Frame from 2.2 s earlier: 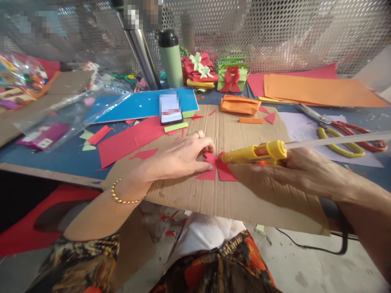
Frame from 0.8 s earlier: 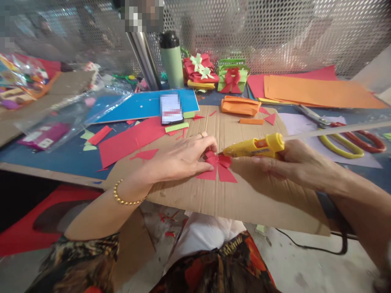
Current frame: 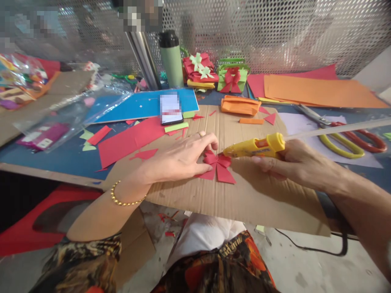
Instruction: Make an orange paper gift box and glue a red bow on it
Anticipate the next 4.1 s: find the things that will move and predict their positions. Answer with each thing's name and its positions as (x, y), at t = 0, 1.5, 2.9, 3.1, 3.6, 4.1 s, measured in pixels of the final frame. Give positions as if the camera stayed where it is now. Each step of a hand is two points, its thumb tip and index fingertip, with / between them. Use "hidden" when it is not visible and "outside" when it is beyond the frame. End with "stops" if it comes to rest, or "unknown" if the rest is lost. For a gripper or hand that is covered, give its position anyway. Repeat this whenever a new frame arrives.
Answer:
left hand: (201, 161)/(207, 155) (203, 160)/(207, 169) (201, 154)/(207, 151) stops

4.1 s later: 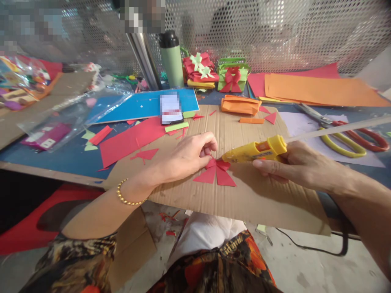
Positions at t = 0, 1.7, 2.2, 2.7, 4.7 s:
yellow hot glue gun: (259, 151) hidden (258, 154) (265, 151) (307, 94)
left hand: (200, 154)/(207, 152) (200, 156)/(208, 153) (201, 155)/(208, 153) (201, 155)/(209, 153) (238, 89)/(228, 89)

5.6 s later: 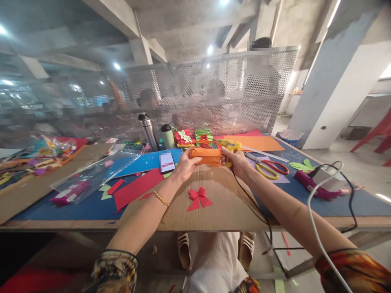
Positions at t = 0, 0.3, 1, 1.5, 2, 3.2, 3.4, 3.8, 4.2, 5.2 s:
yellow hot glue gun: (230, 147) (225, 149) (224, 150) (223, 151) (221, 154) (219, 157) (218, 158) (222, 153) (221, 153) hidden
orange paper gift box: (206, 156) (204, 159) (205, 164) (206, 167) (206, 169) (207, 170) (208, 170) (206, 168) (206, 168) (203, 163)
left hand: (198, 157)/(193, 147) (196, 164)/(195, 152) (197, 153)/(196, 154) (202, 155)/(203, 158) (202, 159)/(205, 160) (202, 161)/(204, 160) (204, 160)/(205, 160) (199, 158)/(201, 157) (197, 157)/(200, 156) (193, 153)/(195, 154)
right hand: (212, 146)/(217, 148) (210, 150)/(216, 154) (207, 153)/(212, 156) (206, 160)/(212, 160) (205, 163)/(212, 162) (205, 168)/(207, 162) (206, 169)/(206, 161) (206, 164)/(206, 154) (206, 165)/(206, 153) unknown

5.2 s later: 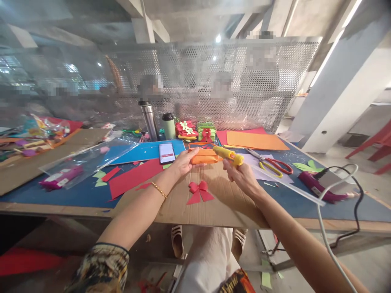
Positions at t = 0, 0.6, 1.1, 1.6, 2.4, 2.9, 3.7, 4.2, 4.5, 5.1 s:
yellow hot glue gun: hidden (219, 158) (220, 158) (221, 158) (222, 157) (224, 156) (241, 164) (253, 170) stops
red paper bow: (199, 191) (199, 191) (199, 191) (199, 191) (199, 191) (199, 191) (199, 191) (199, 193) (197, 193) (209, 158)
orange paper gift box: (205, 156) (205, 158) (205, 157) (205, 157) (205, 158) (206, 156) (202, 148) (202, 148) (203, 149) (203, 157)
left hand: (195, 145)/(197, 147) (198, 145)/(200, 146) (197, 146)/(199, 146) (199, 146)/(200, 146) (198, 145)/(200, 146) (198, 145)/(199, 146) (193, 137)/(193, 138) (192, 136)/(194, 137) (194, 137)/(196, 139) (199, 142)/(200, 146)

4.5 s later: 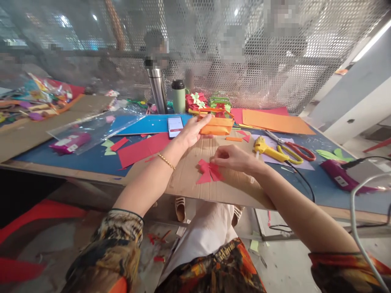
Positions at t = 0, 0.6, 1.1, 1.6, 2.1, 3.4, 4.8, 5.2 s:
red paper bow: (208, 171) (228, 135) (224, 137) (224, 138) (225, 138) (224, 136) (226, 152) (228, 150)
orange paper gift box: (216, 126) (216, 136) (217, 137) (219, 137) (219, 137) (221, 136) (225, 151) (226, 148)
left hand: (208, 112)/(210, 114) (213, 118)/(214, 123) (213, 119)/(217, 124) (214, 119)/(218, 123) (216, 119)/(218, 124) (213, 117)/(214, 124) (221, 132)/(222, 136) (221, 130)/(222, 134)
right hand: (206, 159)/(213, 162) (225, 128)/(232, 131) (223, 128)/(230, 131) (226, 129)/(230, 131) (225, 130)/(230, 131) (235, 125)/(237, 131) (227, 130)/(222, 130) (229, 126)/(224, 126)

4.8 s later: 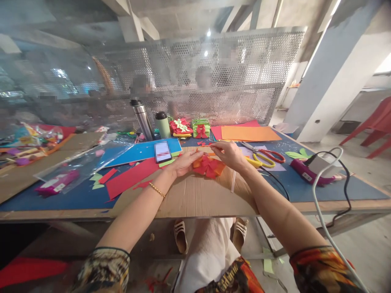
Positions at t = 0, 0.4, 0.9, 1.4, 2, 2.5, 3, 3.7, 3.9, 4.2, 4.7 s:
red paper bow: (208, 166) (209, 164) (205, 158) (199, 148) (198, 147) (196, 146) (200, 144) stops
orange paper gift box: (209, 165) (209, 162) (207, 156) (202, 146) (201, 146) (198, 145) (200, 144) (203, 144) stops
left hand: (201, 149)/(203, 152) (200, 147)/(203, 150) (195, 142)/(198, 144) (185, 137)/(191, 137) (184, 136)/(191, 136) (183, 135)/(190, 136) (181, 132)/(189, 136) (190, 148)/(190, 137) (188, 145)/(187, 136) (188, 144)/(187, 136) (190, 144)/(191, 137)
right hand: (207, 146)/(203, 147) (207, 142)/(205, 143) (201, 137)/(208, 141) (208, 126)/(205, 137) (205, 130)/(200, 141) (202, 135)/(201, 141) (202, 140)/(200, 140) (201, 142)/(202, 142) stops

